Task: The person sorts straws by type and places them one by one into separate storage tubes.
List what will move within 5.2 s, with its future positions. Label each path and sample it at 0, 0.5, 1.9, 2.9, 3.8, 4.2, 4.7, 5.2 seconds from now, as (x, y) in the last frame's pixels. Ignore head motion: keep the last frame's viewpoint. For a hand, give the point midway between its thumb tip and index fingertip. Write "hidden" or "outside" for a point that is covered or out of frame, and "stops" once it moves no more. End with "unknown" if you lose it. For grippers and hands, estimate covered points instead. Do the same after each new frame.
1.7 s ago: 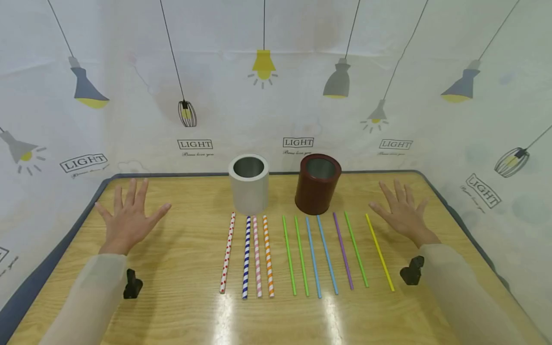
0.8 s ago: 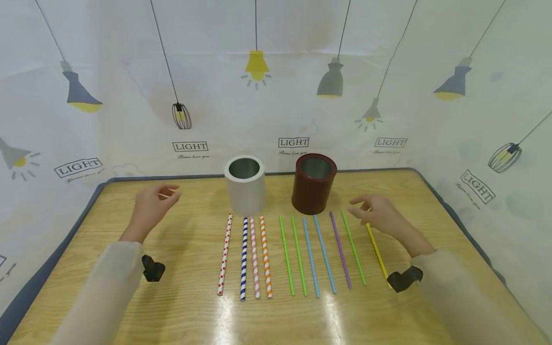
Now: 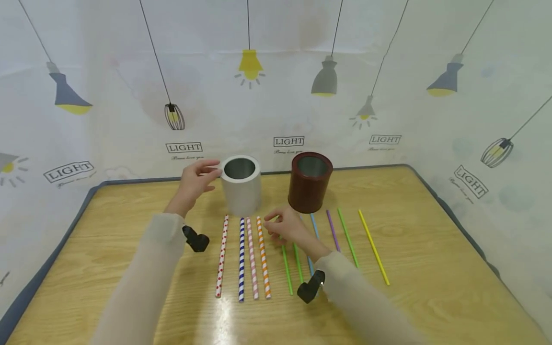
orange and white striped paper straw: (263, 257) (263, 257) (262, 259) (268, 242) (269, 191) (268, 159) (255, 126) (250, 138)
right hand: (266, 219) (261, 226) (259, 235) (264, 217) (270, 170) (269, 142) (259, 110) (254, 123)

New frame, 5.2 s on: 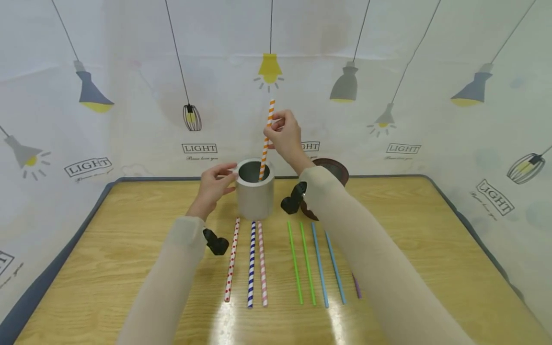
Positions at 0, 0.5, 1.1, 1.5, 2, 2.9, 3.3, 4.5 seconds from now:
orange and white striped paper straw: (267, 142) (267, 155) (261, 160) (259, 161) (254, 163) (247, 166) stops
right hand: (271, 126) (269, 143) (262, 156) (260, 158) (259, 157) (270, 157) (274, 170) (266, 214)

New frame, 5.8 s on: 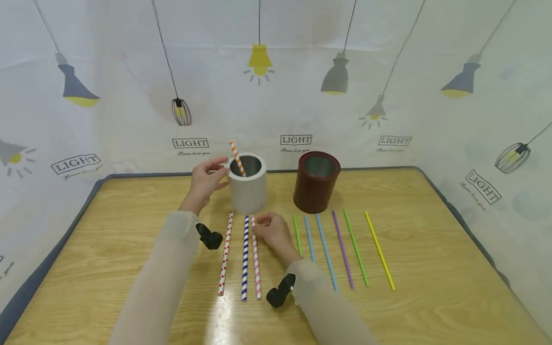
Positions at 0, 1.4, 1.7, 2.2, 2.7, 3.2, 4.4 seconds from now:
pink and white striped paper straw: (256, 256) (262, 257) (266, 253) (267, 247) (266, 237) (266, 219) (273, 158)
right hand: (256, 222) (256, 224) (256, 222) (258, 216) (261, 205) (264, 186) (276, 130)

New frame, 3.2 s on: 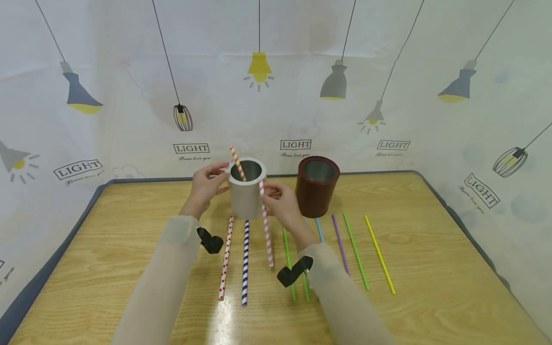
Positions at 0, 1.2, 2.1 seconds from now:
pink and white striped paper straw: (266, 222) (273, 162) (261, 134)
right hand: (264, 190) (276, 135) (270, 106)

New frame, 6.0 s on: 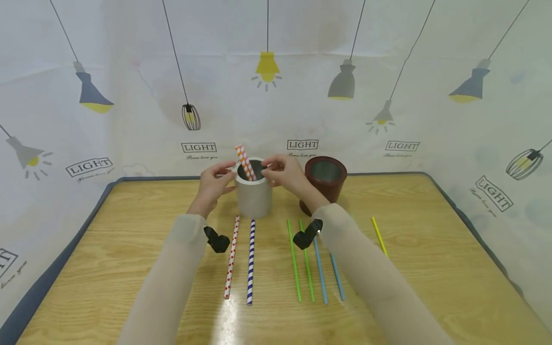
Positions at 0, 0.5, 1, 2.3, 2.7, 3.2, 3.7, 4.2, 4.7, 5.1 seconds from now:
navy and white striped paper straw: (251, 262) (251, 262) (251, 262) (251, 262) (251, 262) (252, 261) (258, 262) (262, 261) (263, 256) (263, 247)
right hand: (264, 169) (267, 185) (263, 203) (256, 225) (253, 227) (255, 228) (257, 228) (256, 228) (255, 225) (258, 216)

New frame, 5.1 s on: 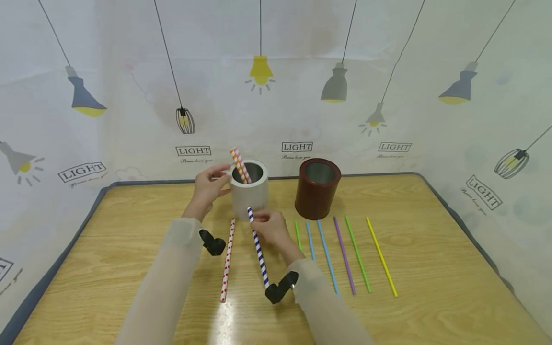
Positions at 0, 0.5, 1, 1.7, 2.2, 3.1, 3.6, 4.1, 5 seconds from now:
navy and white striped paper straw: (259, 249) (260, 238) (262, 228) (268, 198) (266, 166) (259, 142) (259, 158) (254, 161) (246, 166)
right hand: (254, 218) (260, 205) (263, 195) (267, 169) (265, 139) (264, 118) (259, 142) (255, 151) (249, 153)

